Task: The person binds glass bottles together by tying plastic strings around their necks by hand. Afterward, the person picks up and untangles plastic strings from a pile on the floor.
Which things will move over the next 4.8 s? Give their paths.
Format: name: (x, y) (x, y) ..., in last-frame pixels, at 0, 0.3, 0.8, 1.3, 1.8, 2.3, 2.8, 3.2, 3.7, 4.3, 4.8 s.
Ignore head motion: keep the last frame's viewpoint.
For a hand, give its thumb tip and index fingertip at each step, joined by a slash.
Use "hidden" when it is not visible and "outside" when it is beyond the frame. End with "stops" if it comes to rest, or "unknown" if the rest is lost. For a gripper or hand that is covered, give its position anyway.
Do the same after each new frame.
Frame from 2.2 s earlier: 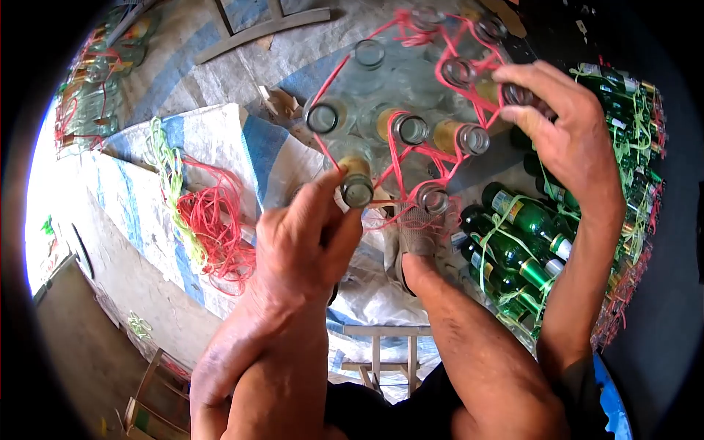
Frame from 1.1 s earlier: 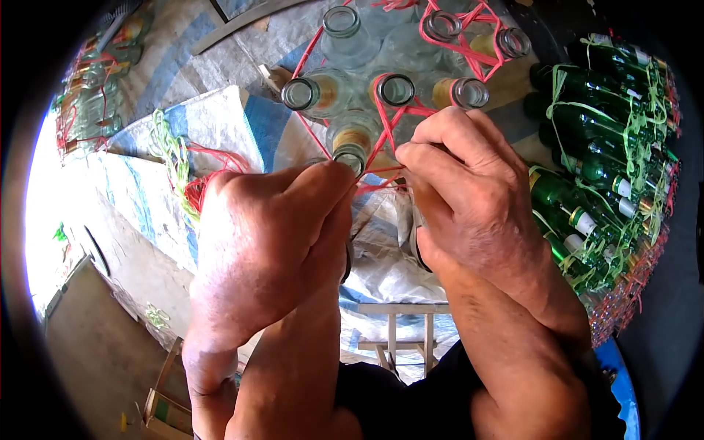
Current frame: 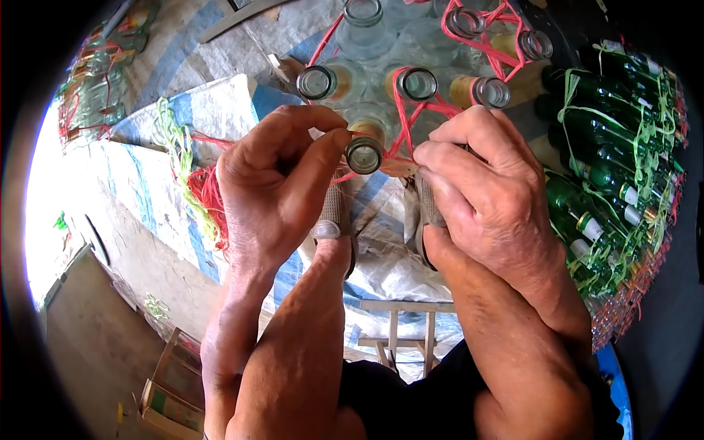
red plastic binding string: (368, 145) (357, 141) (348, 139) (347, 133) (351, 132) (370, 130) (397, 118) (404, 108) (405, 103) (405, 95) (389, 93)
left hand: (335, 140)/(334, 128) (331, 146)/(327, 136) (324, 143)/(325, 139) (338, 118)/(342, 118) (345, 106)/(345, 122) (359, 110)/(358, 127) (358, 117)/(363, 121) (360, 119)/(363, 121) (364, 115)/(369, 118) (365, 115)/(369, 116) (354, 119)/(356, 117)
right hand: (448, 167)/(433, 152) (441, 167)/(431, 151) (441, 145)/(411, 110) (389, 122)/(345, 113) (379, 119)/(354, 112) (409, 119)/(402, 103) (464, 119)/(467, 105) (479, 93)/(477, 81) (461, 78)/(460, 65) (460, 48)/(454, 40) (441, 44)/(424, 32)

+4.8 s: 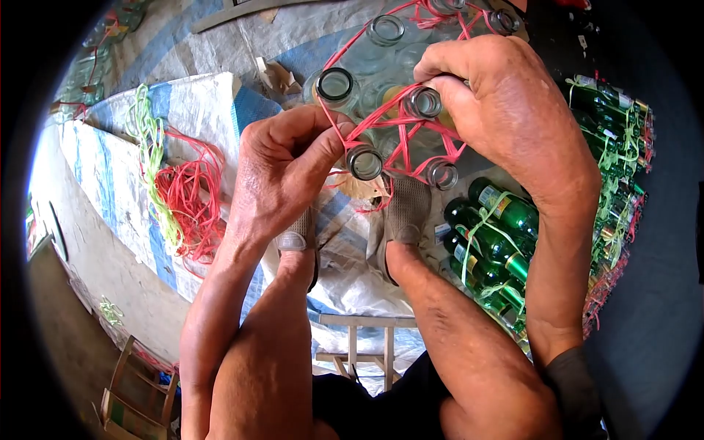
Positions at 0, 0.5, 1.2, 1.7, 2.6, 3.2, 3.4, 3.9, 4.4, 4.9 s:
bundle of clear glass bottles: (411, 84) (411, 84) (411, 84) (411, 84) (411, 84) (411, 84) (411, 84) (415, 84) (426, 87) (422, 91)
red plastic binding string: (383, 112) (370, 113) (370, 113) (370, 113) (370, 113) (370, 113) (370, 113) (369, 113) (394, 128) (420, 141)
tan paper scrap: (361, 187) (361, 187) (361, 187) (337, 194) (363, 291) (372, 321) stops
left hand: (347, 133)/(346, 131) (328, 121)/(309, 71) (330, 113)/(318, 72) (325, 110)/(313, 69) (329, 112)/(317, 70) (328, 111)/(319, 69) (327, 110)/(321, 67) (316, 114)/(321, 67) (335, 145)/(337, 100) (363, 185)/(370, 143)
right hand: (444, 76)/(430, 63) (430, 188)/(440, 148) (391, 238)/(380, 211) (365, 204)/(354, 182) (358, 264)/(359, 266) (430, 205)/(463, 198) (410, 192)/(444, 153) (412, 181)/(431, 147) (462, 179)/(465, 143) (507, 166)/(500, 127)

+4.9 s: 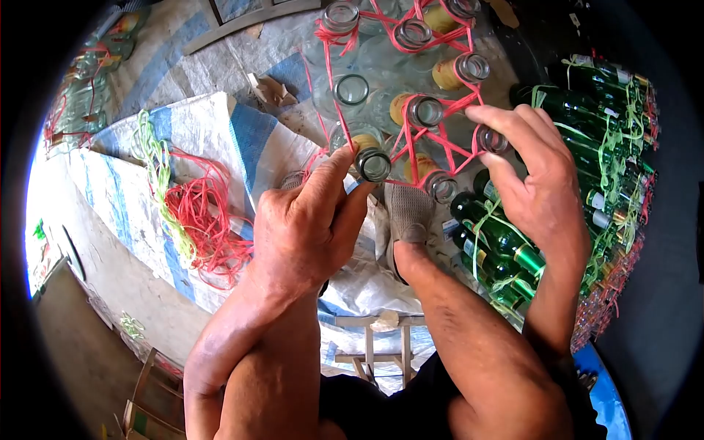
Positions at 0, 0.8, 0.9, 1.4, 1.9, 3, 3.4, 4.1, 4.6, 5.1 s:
red plastic binding string: (403, 141) (394, 157) (396, 157) (396, 156) (392, 155) (347, 143) (350, 141) (354, 133) (371, 135) (390, 135)
left hand: (351, 190)/(351, 149) (360, 185)/(358, 184) (357, 174)/(355, 173) (380, 129)/(370, 126) (362, 131)/(357, 129) (325, 144)/(324, 142) (334, 131)/(339, 134) (350, 115)/(341, 131) (363, 121)/(357, 128) (363, 127)/(359, 127)
right hand: (496, 157)/(483, 117) (418, 181)/(421, 99) (417, 180)/(421, 99) (418, 183)/(420, 101) (415, 180)/(434, 102) (419, 174)/(411, 99) (403, 136)/(369, 120) (392, 132)/(364, 120) (406, 137)/(410, 126) (434, 145)/(436, 138)

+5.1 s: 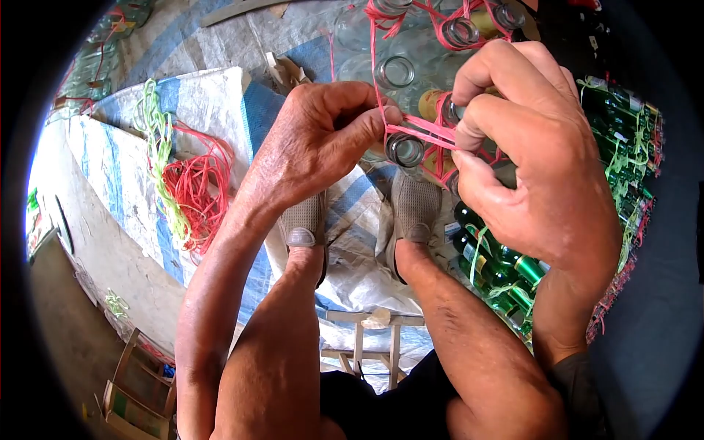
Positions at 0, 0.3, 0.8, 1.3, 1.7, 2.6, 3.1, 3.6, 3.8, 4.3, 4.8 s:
red plastic binding string: (424, 131) (426, 127) (421, 120) (430, 123) (434, 121) (458, 110) (454, 101) (451, 108) (458, 107) (449, 109) (456, 106)
left hand: (397, 119)/(389, 119) (395, 119)/(389, 118) (396, 120)/(386, 118) (397, 123)/(389, 120) (390, 116)/(393, 124) (430, 120)/(407, 134) (423, 113)/(406, 131) (421, 109)/(408, 126) (423, 107)/(408, 128) (422, 108)/(406, 130) (427, 102)/(402, 138)
right hand: (476, 148)/(485, 141) (487, 144)/(487, 133) (466, 115)/(462, 109) (484, 119)/(482, 108) (487, 114)/(489, 104) (499, 102)/(493, 91) (492, 90)/(485, 82) (502, 106)/(493, 92) (501, 100)/(504, 87) (472, 106)/(484, 114) (496, 98)/(500, 109)

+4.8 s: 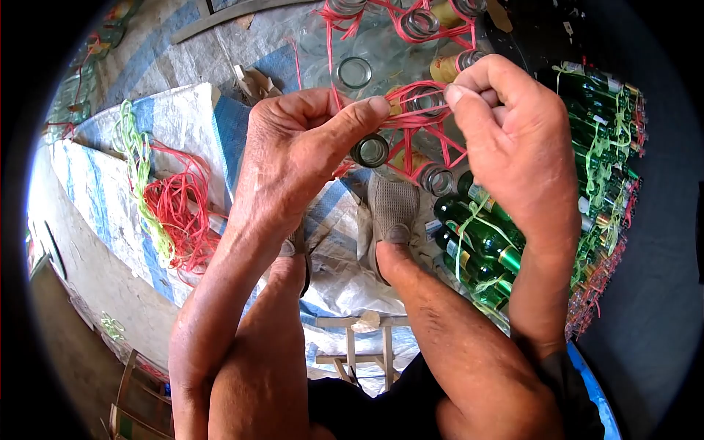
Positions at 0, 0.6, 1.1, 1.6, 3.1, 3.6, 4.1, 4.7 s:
red plastic binding string: (414, 103) (401, 105) (380, 110) (361, 118) (346, 114) (373, 108) (372, 101) (357, 106)
left hand: (382, 102)/(362, 142) (370, 109)/(361, 135) (340, 113)/(334, 133) (323, 126)/(323, 126) (306, 117)/(301, 113) (355, 76)/(351, 64) (408, 53)/(395, 47) (370, 42)/(357, 29)
right hand: (456, 90)/(462, 102) (457, 85)/(463, 82) (462, 105)/(460, 96) (384, 149)/(405, 83) (359, 166)/(391, 81) (356, 166)/(398, 93) (354, 164)/(394, 94) (363, 164)/(392, 90)

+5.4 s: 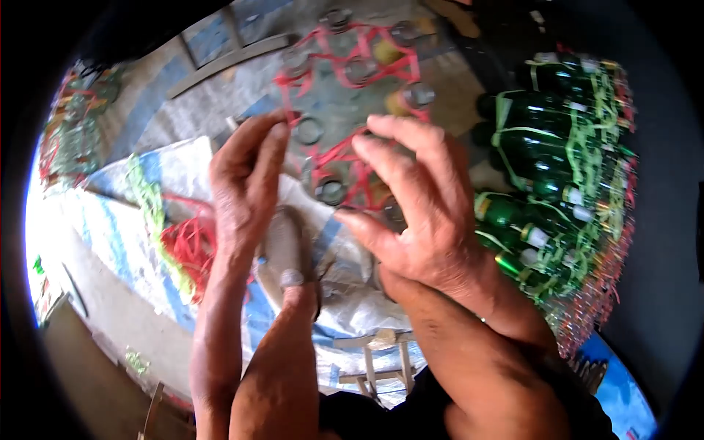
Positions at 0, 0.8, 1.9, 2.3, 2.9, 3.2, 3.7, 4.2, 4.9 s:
bundle of clear glass bottles: (352, 117) (355, 113) (391, 107) (426, 118) (463, 133) stops
red plastic binding string: (319, 154) (323, 155) (394, 157) (424, 156) (473, 169) (473, 179) (467, 182) (461, 187) (453, 190)
left hand: (281, 131)/(284, 116) (287, 135)/(295, 115) (348, 149)/(354, 127) (414, 163)/(420, 146) (460, 176)/(472, 165) (464, 185)/(471, 170) (461, 195)/(465, 174) (445, 200)/(441, 194) (434, 208)/(430, 208)
right hand: (355, 210)/(363, 140) (387, 232)/(439, 161) (457, 170)/(458, 160) (506, 170)/(503, 165) (525, 189)/(527, 173) (527, 193)/(529, 180) (523, 191)/(526, 176) (518, 191)/(523, 172) (516, 192)/(520, 170)

